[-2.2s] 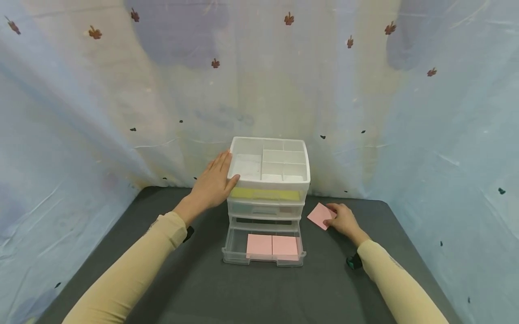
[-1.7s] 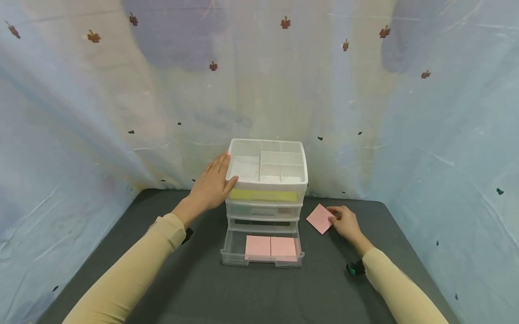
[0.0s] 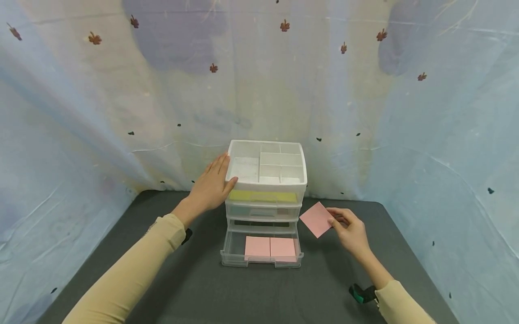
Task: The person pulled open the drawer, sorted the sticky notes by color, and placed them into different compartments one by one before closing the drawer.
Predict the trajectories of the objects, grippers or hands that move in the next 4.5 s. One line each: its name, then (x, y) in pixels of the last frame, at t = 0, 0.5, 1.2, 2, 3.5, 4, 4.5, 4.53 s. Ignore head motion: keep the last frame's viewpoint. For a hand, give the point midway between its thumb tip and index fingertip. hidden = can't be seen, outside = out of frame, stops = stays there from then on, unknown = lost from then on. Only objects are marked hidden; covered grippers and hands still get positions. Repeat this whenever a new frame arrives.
pink sticky note pad: (317, 220) (300, 224) (271, 233) (249, 243) (239, 245) stops
right hand: (325, 216) (308, 219) (277, 227) (251, 235) (238, 236) (239, 238) (239, 242) (239, 242)

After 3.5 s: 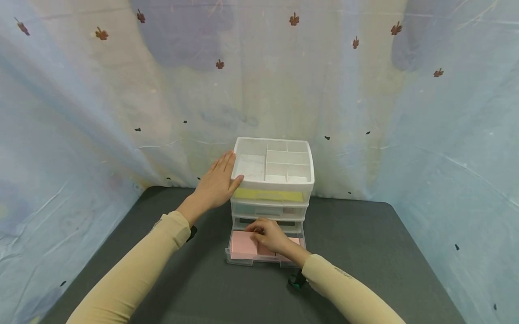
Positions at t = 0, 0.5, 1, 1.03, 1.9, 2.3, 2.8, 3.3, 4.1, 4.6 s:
right hand: (244, 235) (244, 236) (245, 241) (244, 241) (246, 232) (256, 230) (265, 254) (263, 271) (268, 265) (267, 263)

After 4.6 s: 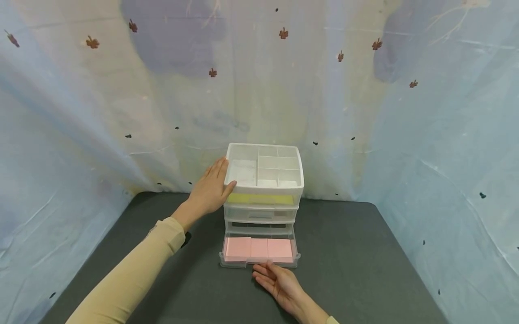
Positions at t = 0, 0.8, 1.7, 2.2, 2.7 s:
clear plastic drawer: (259, 249) (258, 245) (259, 235) (259, 230) (259, 228)
right hand: (260, 265) (257, 258) (258, 244) (259, 237) (259, 231)

